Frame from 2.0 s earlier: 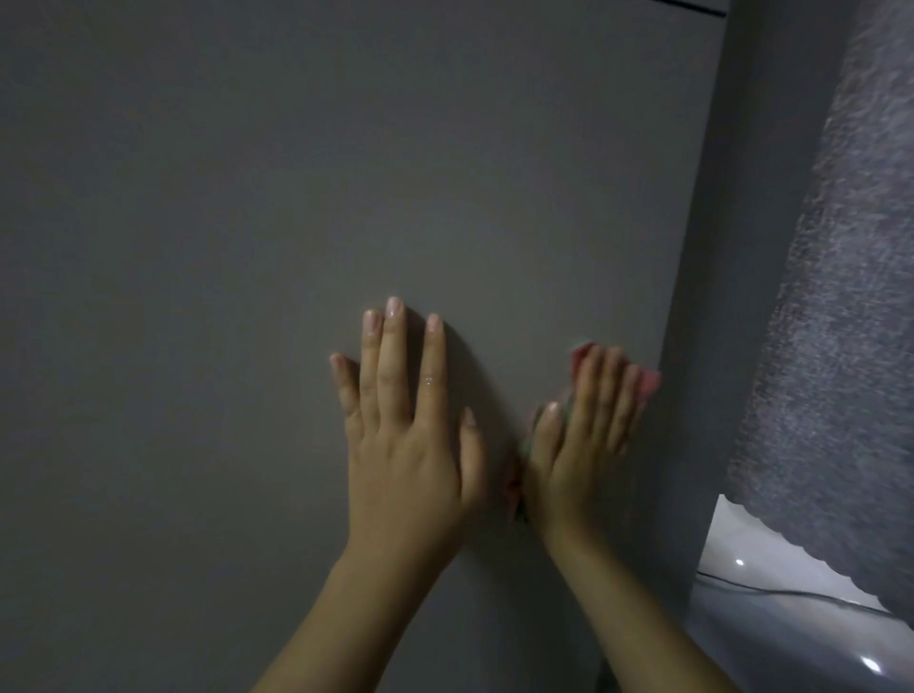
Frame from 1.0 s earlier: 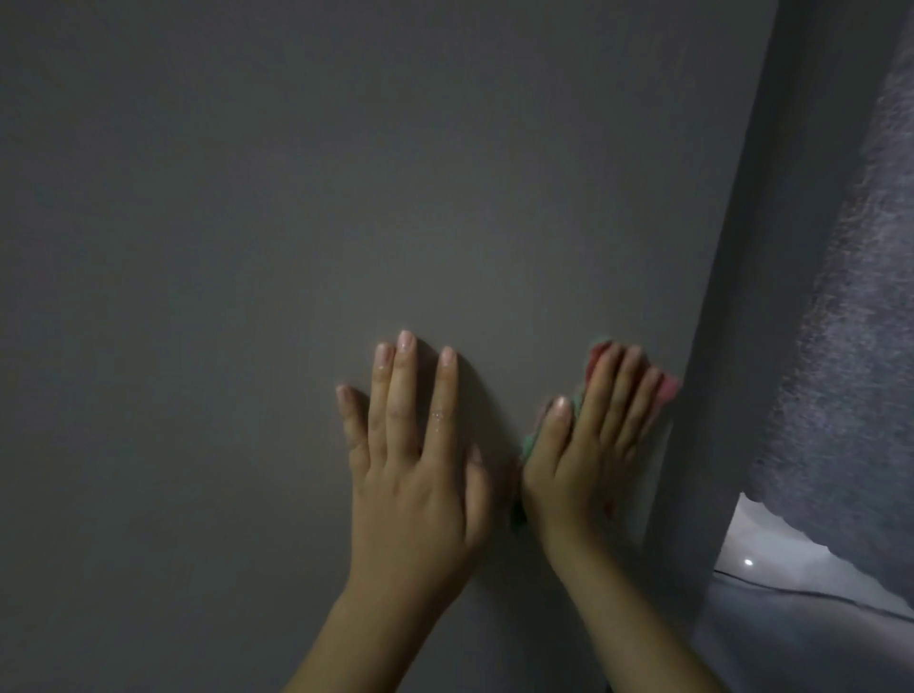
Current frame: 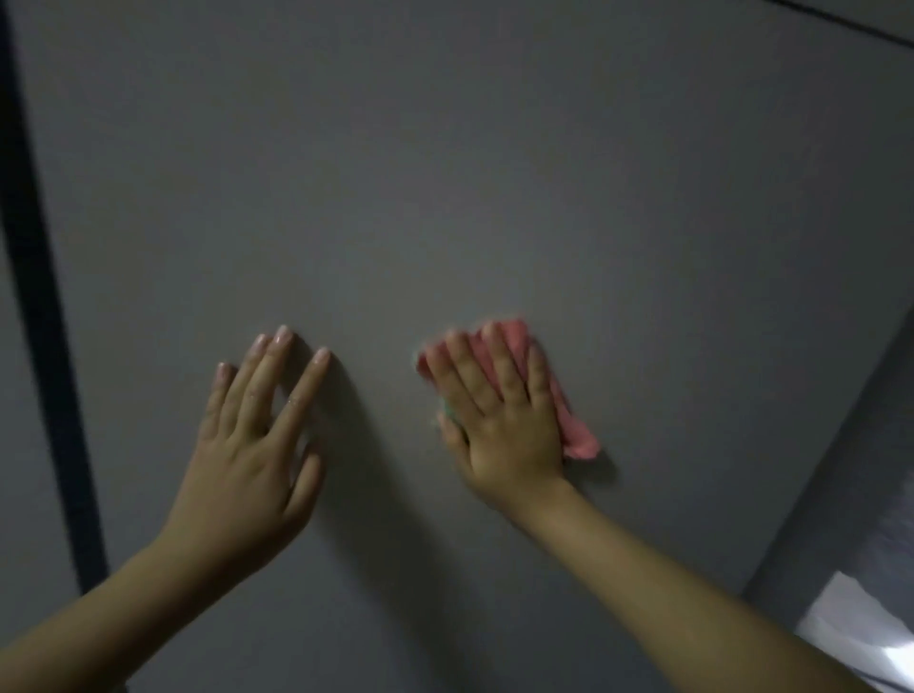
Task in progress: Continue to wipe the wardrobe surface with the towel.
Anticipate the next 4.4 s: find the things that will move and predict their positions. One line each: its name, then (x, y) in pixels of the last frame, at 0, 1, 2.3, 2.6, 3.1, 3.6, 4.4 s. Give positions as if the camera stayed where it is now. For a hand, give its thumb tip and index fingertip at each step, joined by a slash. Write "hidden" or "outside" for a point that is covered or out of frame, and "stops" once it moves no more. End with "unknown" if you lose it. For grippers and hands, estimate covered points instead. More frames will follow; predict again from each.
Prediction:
pink and green towel: (507, 393) (259, 422) (34, 470) (100, 494) (172, 491) (163, 482) (184, 549)
left hand: (321, 438)/(318, 350) (31, 514)/outside outside outside (7, 612)/outside (34, 592)/outside outside
right hand: (440, 399)/(434, 333) (233, 474)/(171, 450) outside (64, 564)/(18, 530) (156, 560)/(92, 537) (144, 548)/(76, 522) (153, 617)/(86, 590)

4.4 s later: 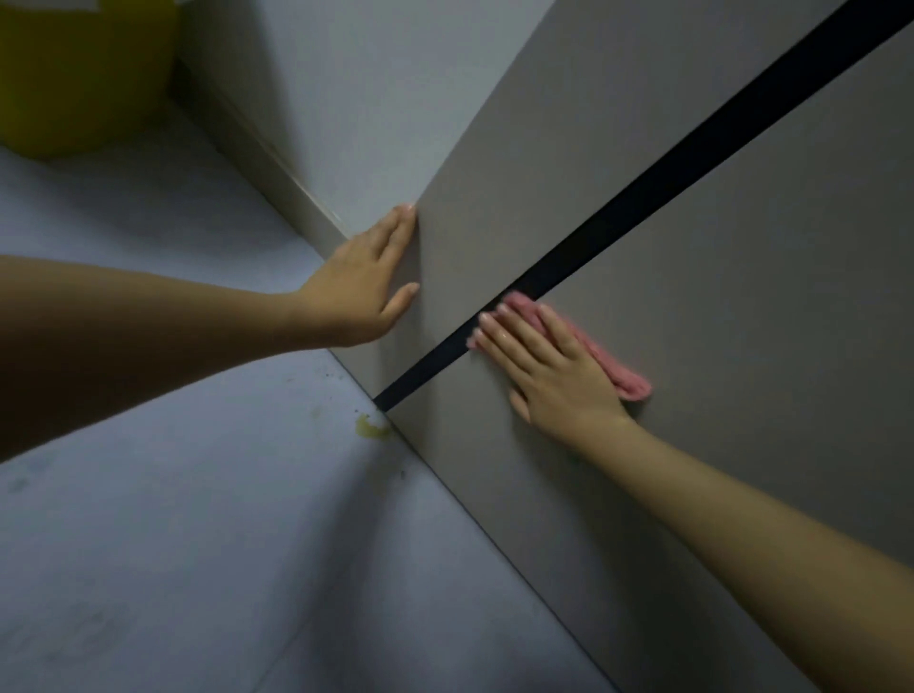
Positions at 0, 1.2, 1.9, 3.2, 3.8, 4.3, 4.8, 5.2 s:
pink and green towel: (560, 350) (411, 311) (459, 407) (533, 436) (494, 420) (587, 361) (615, 480) (503, 458)
left hand: (418, 280)/(404, 199) (392, 272)/(398, 246) (394, 272)/(393, 261) (449, 339)/(417, 350) (451, 338)/(424, 353) (471, 338)/(436, 349) (472, 344)/(434, 354) (472, 350)/(424, 354)
right hand: (502, 374)/(482, 318) (363, 343)/(335, 294) (423, 429)/(387, 394) (509, 442)/(485, 404) (464, 437)/(433, 401) (545, 365)/(545, 309) (574, 481)/(558, 431) (483, 476)/(452, 434)

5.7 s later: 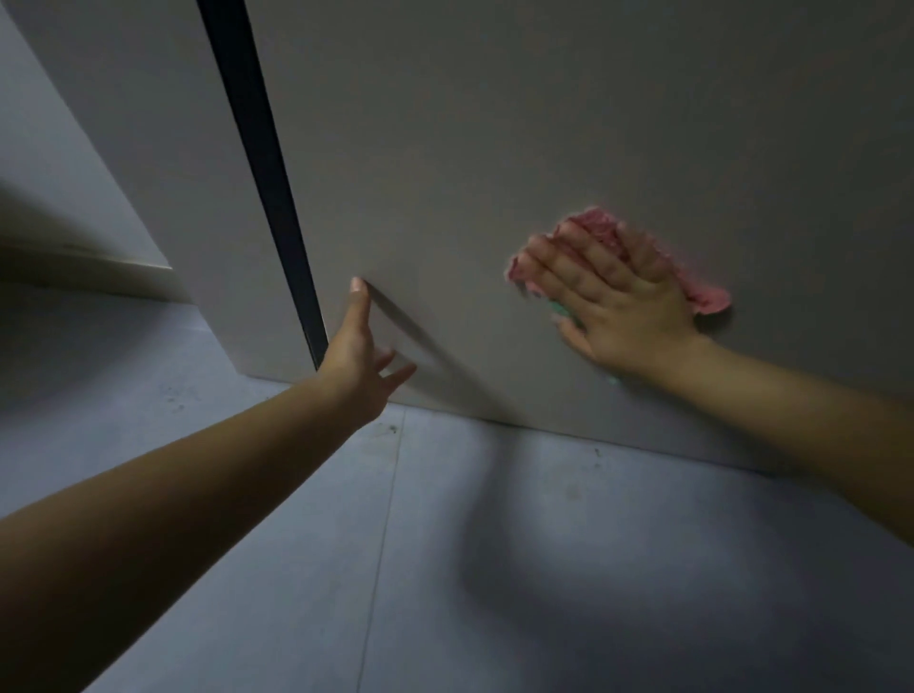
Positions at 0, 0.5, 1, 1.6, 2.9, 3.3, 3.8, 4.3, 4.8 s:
pink and green towel: (614, 274) (529, 380) (698, 309) (609, 404) (798, 222) (672, 300) (673, 183) (895, 260) (796, 385)
left hand: (365, 281)/(358, 317) (439, 315)/(412, 347) (446, 309)/(428, 346) (476, 325)/(467, 362) (567, 299)/(557, 326) (570, 293)/(579, 315) (568, 292)/(558, 331) (598, 296)/(577, 327) (626, 335)/(599, 360)
right hand: (560, 292)/(523, 243) (510, 400)/(472, 386) (642, 329)/(618, 291) (585, 432)/(549, 436) (716, 229)/(751, 144) (637, 313)/(602, 278) (616, 207)/(586, 142) (800, 240)/(862, 157) (768, 383)/(729, 364)

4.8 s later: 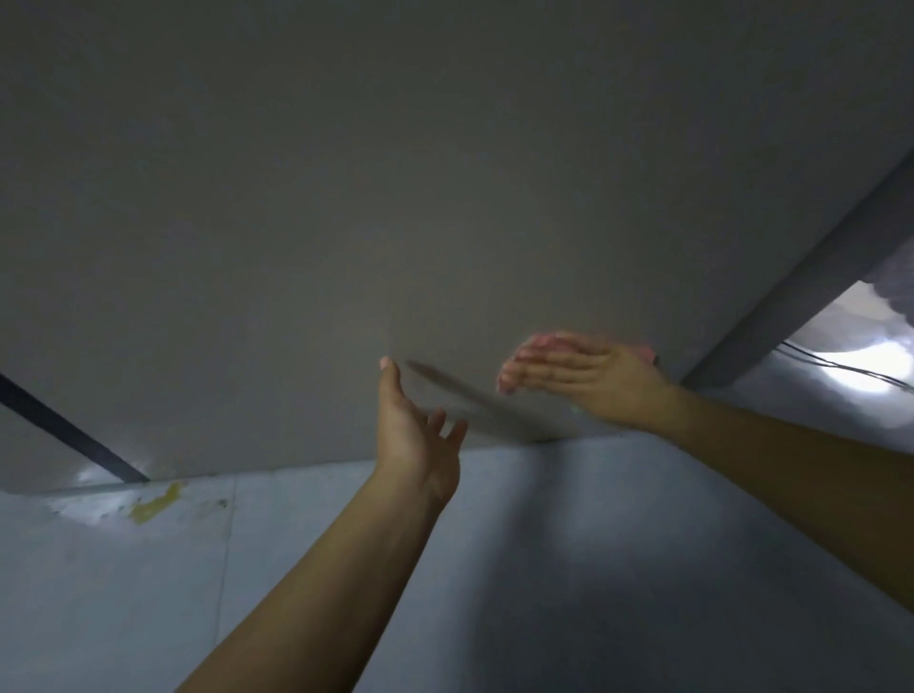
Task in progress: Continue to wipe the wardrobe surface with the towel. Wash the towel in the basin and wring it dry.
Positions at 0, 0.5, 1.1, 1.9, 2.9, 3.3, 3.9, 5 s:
pink and green towel: (574, 357) (570, 305) (599, 337) (593, 406) (456, 457) (260, 456) hidden hidden
left hand: (392, 353)/(400, 378) (431, 329)/(440, 361) (458, 328)/(437, 370) (536, 330)/(505, 353) (382, 420)/(401, 438) (180, 460)/(251, 445) unknown
right hand: (559, 360)/(509, 353) (515, 309)/(552, 255) (593, 318)/(639, 301) (620, 388)/(635, 394) (465, 436)/(485, 402) (259, 443)/(265, 382) unknown

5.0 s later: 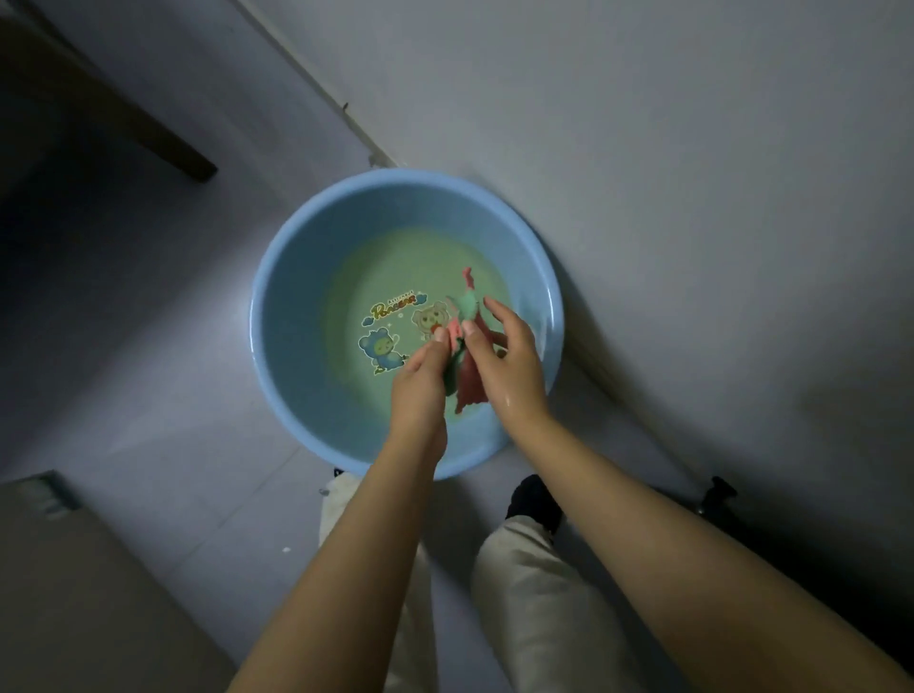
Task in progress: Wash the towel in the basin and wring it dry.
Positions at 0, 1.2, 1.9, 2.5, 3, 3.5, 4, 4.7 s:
pink and green towel: (468, 350) (388, 291) (370, 319) (406, 324) (360, 321) (413, 335) (375, 331) (411, 337)
left hand: (449, 333)/(468, 331) (380, 267)/(408, 295) (363, 276)/(388, 296) (359, 284)/(380, 305) (366, 290)/(371, 308) (363, 293)/(389, 313) (373, 301)/(390, 320) (372, 305)/(372, 313)
right hand: (465, 321)/(474, 301) (401, 260)/(386, 293) (383, 283)/(365, 306) (468, 289)/(461, 309) (366, 280)/(349, 309) (472, 295)/(469, 317) (368, 287)/(357, 312) (459, 316)/(450, 333)

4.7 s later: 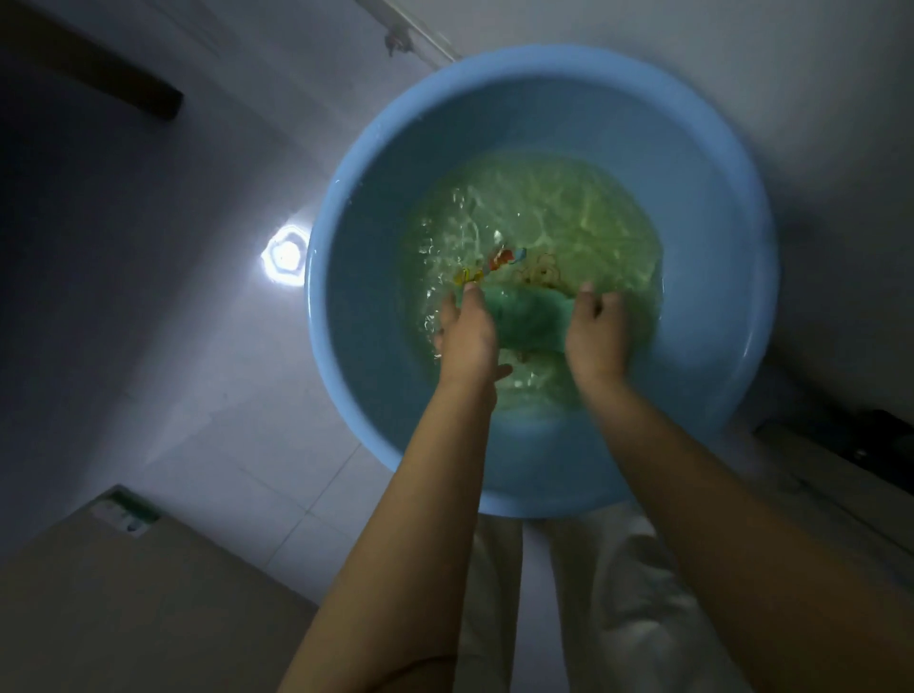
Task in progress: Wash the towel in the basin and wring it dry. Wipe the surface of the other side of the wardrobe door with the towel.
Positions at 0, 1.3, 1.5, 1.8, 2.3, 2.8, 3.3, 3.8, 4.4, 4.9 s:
pink and green towel: (526, 317) (523, 311) (507, 303) (503, 293) (518, 307) (573, 336) hidden hidden hidden hidden
left hand: (470, 283)/(459, 287) (511, 250)/(578, 273) (497, 250)/(540, 296) (485, 250)/(506, 300) (502, 274)/(537, 326) (563, 296)/(576, 281) unknown
right hand: (592, 278)/(576, 302) (532, 250)/(498, 270) (518, 249)/(481, 281) (514, 248)/(476, 287) (521, 264)/(484, 301) (576, 299)/(574, 266) unknown

